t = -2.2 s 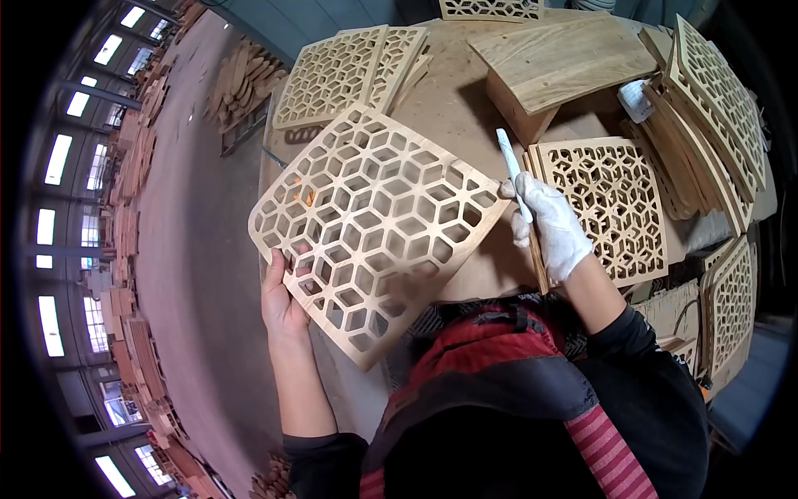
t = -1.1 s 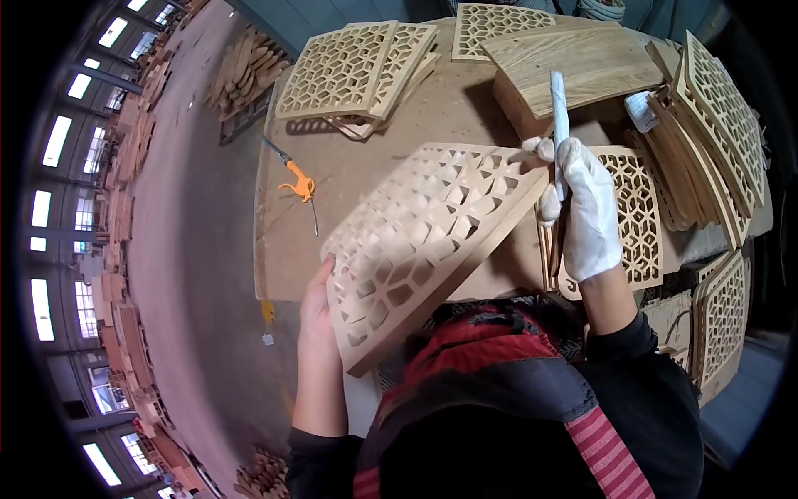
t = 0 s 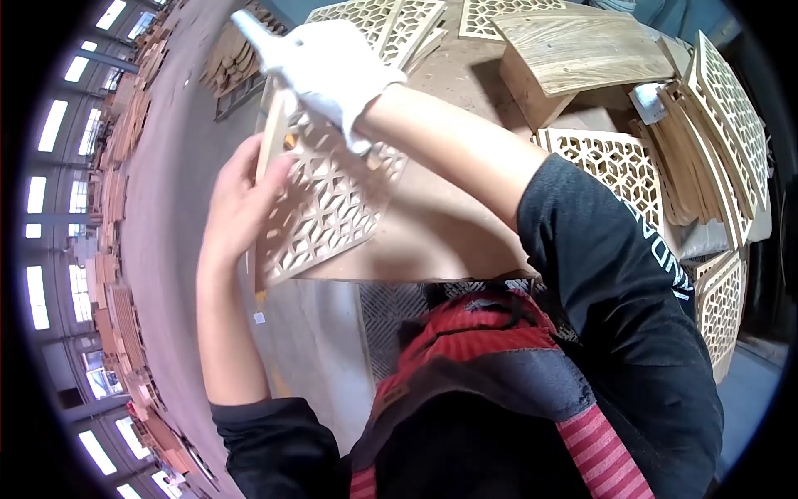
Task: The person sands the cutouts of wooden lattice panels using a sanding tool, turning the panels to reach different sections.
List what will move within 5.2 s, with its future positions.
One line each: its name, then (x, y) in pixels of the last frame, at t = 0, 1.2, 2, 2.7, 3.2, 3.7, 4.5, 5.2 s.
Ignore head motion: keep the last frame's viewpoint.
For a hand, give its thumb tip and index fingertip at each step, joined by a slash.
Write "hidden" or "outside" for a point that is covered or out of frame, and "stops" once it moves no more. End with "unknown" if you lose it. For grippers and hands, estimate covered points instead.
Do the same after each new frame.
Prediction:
wooden lattice panel: (327, 193) (318, 170) (308, 183) (307, 170) (300, 163) (300, 158) (254, 168) (255, 174)
white-tipped wooden sanding stick: (293, 72) (389, 239) (379, 235) (376, 228) (381, 226) (370, 216) (352, 216) (369, 212)
left hand: (285, 155)/(281, 142) (277, 151)/(266, 154) (272, 169)/(261, 164) (279, 161)/(267, 154) (273, 155)/(260, 147) (270, 134)/(263, 134) (237, 154)/(228, 154) (243, 164)/(233, 164)
right hand: (265, 65)/(284, 72) (371, 233)/(353, 224) (352, 225)/(363, 229) (354, 221)/(346, 215) (362, 219)/(366, 224) (335, 206)/(356, 214) (328, 209)/(348, 208) (351, 215)/(353, 216)

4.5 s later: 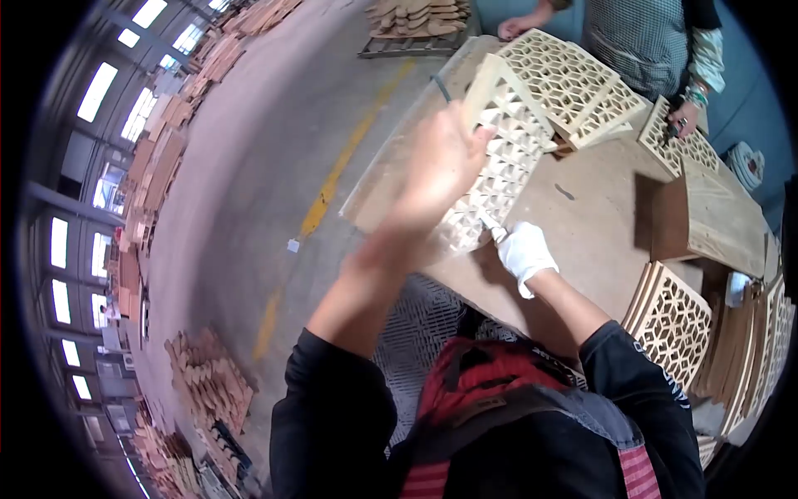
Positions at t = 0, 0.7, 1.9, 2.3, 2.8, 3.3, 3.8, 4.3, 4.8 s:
wooden lattice panel: (495, 156) (490, 160) (496, 155) (489, 155) (478, 154) (477, 145) (458, 143) (485, 160) (510, 157)
white-tipped wooden sanding stick: (509, 243) (514, 246) (533, 269) (512, 253) (503, 240) (498, 226) (486, 223) (497, 242) (502, 231)
left hand: (490, 131)/(473, 120) (488, 144)/(468, 132) (479, 125)/(468, 115) (476, 125)/(463, 113) (462, 124)/(449, 118) (457, 119)/(448, 108) (433, 128)/(423, 119) (469, 145)/(456, 125) (498, 136)/(487, 122)
right hand: (495, 225)/(506, 233) (500, 238)/(496, 238) (522, 260)/(521, 270) (503, 245)/(507, 254) (493, 230)/(496, 235) (485, 213)/(492, 222) (468, 209)/(477, 214) (483, 225)/(485, 236) (485, 216)/(488, 229)

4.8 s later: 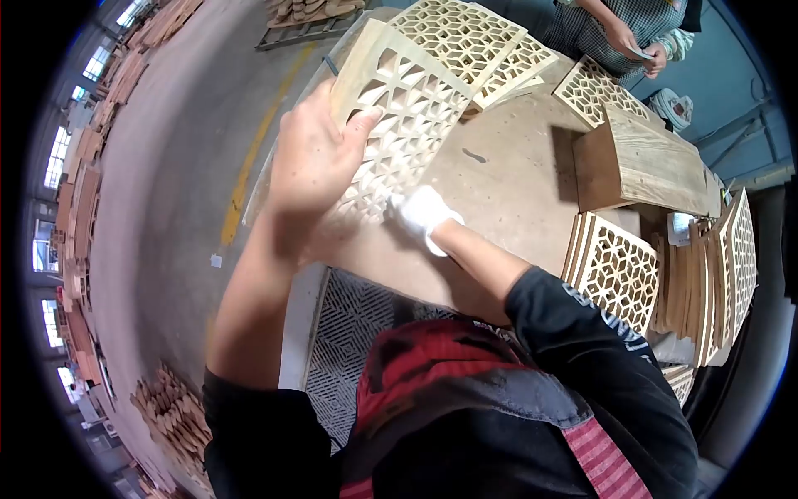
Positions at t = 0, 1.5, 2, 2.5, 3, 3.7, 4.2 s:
wooden lattice panel: (393, 131) (413, 127) (414, 125) (402, 124) (407, 119) (399, 117) (400, 115)
white-tipped wooden sanding stick: (409, 211) (410, 212) (432, 228) (423, 219) (424, 222) (416, 215) (411, 202)
left hand: (374, 110)/(361, 95) (392, 99)/(370, 84) (391, 91)/(370, 77) (380, 91)/(361, 80) (386, 90)/(371, 73) (379, 82)/(361, 68) (380, 76)/(362, 63)
right hand: (387, 198)/(394, 211) (391, 195)/(392, 200) (416, 217)/(416, 231) (408, 208)/(404, 204) (410, 212)/(397, 198) (406, 204)/(390, 192) (396, 184)/(402, 197)

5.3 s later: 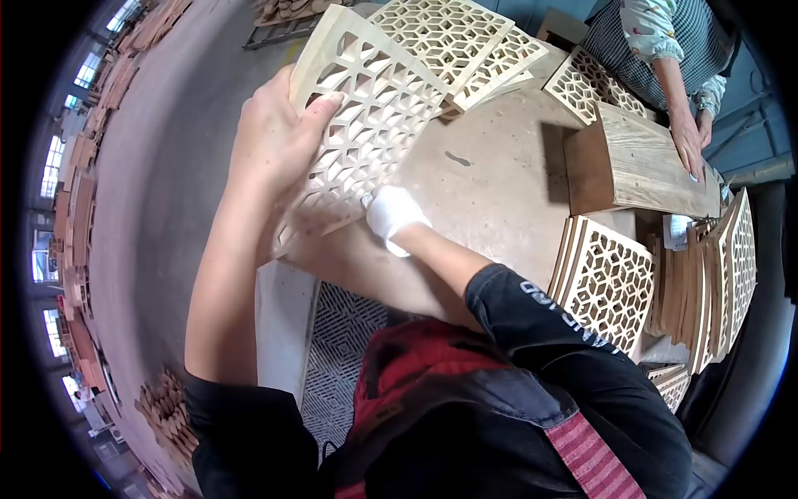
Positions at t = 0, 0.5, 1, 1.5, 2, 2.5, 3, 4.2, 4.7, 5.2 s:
wooden lattice panel: (359, 128) (340, 135) (341, 140) (372, 182) (394, 183) (366, 184) (370, 187) (372, 190) (369, 192) (362, 191)
white-tipped wooden sanding stick: (384, 213) (396, 225) (425, 254) (436, 272) (388, 241) (396, 261) (383, 246) (389, 249) (376, 249) (398, 272)
left hand: (332, 97)/(317, 82) (307, 110)/(289, 96) (310, 104)/(294, 95) (331, 153)/(313, 137) (367, 169)/(341, 138) (335, 165)/(311, 137) (339, 175)/(316, 141) (336, 174)/(316, 155) (334, 182)/(315, 155) (319, 178)/(298, 161)
right hand: (367, 197)/(376, 206) (381, 209)/(370, 198) (411, 244)/(406, 242) (417, 258)/(419, 280) (356, 221)/(366, 224) (358, 227)/(374, 245) (334, 216)/(346, 218) (350, 224)/(362, 234) (348, 235)/(344, 229) (372, 257)/(356, 245)

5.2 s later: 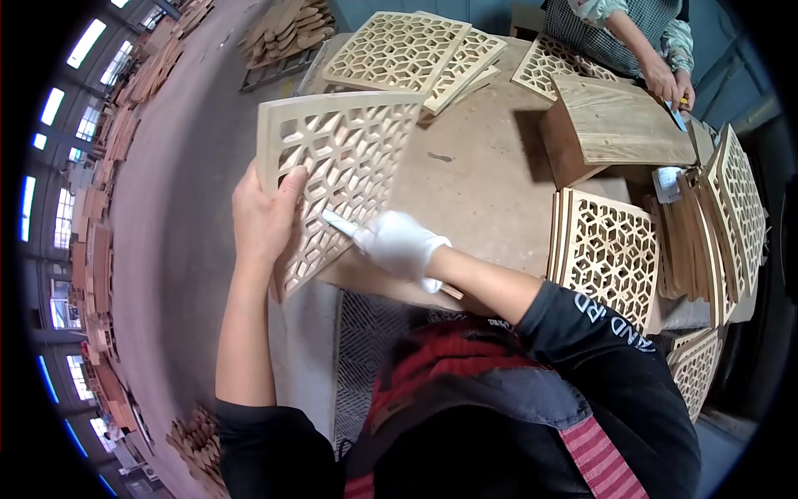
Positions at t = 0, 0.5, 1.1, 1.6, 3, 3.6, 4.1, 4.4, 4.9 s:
wooden lattice panel: (337, 177) (342, 179) (354, 166) (337, 176) (330, 179) (322, 195) (340, 175) (341, 169) (359, 212)
white-tipped wooden sanding stick: (382, 247) (364, 241) (356, 229) (366, 243) (426, 257) (445, 267) (453, 270) (454, 271) (471, 263)
left hand: (301, 169)/(287, 161) (311, 170)/(300, 151) (327, 160)/(312, 148) (309, 166)/(296, 159) (275, 179)/(272, 167) (259, 193)/(258, 183) (227, 199)/(245, 178) (216, 210)/(237, 181) (261, 183)/(285, 193)
right hand: (355, 234)/(344, 229) (328, 218)/(338, 234) (327, 217)/(332, 232) (324, 213)/(330, 228) (404, 245)/(411, 267) (427, 253)/(429, 273) (444, 266)/(448, 285) (453, 274)/(445, 281) (461, 256)/(460, 275)

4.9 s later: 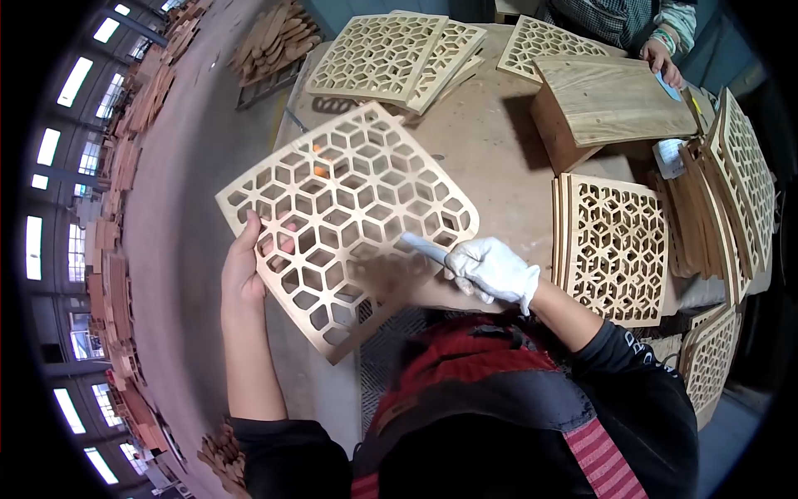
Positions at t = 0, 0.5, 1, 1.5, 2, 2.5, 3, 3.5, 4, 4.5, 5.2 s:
wooden lattice panel: (347, 225) (344, 231) (380, 200) (386, 202) (369, 192) (362, 189) (382, 189) (384, 184) (362, 177) (366, 178) (376, 182)
white-tipped wooden sanding stick: (461, 266) (465, 269) (517, 212) (523, 198) (517, 192) (485, 218) (449, 231) (454, 213) (471, 212) (480, 191) (465, 202)
left hand: (249, 208)/(274, 215) (258, 194)/(284, 203) (317, 226)/(307, 200) (322, 227)/(313, 200) (303, 198)/(299, 182) (299, 179)/(299, 177) (327, 170)/(314, 137) (355, 151)/(338, 134) (308, 136)/(296, 125) (321, 140)/(304, 125) (324, 142)/(308, 124)
right hand: (450, 259)/(452, 278) (455, 262)/(455, 279) (522, 176)/(506, 188) (532, 162)/(518, 178) (525, 157)/(505, 169) (481, 205)/(472, 221) (416, 181)/(414, 214) (419, 155)/(426, 190) (441, 189)/(448, 210) (443, 152)/(450, 188) (429, 168)/(444, 185)

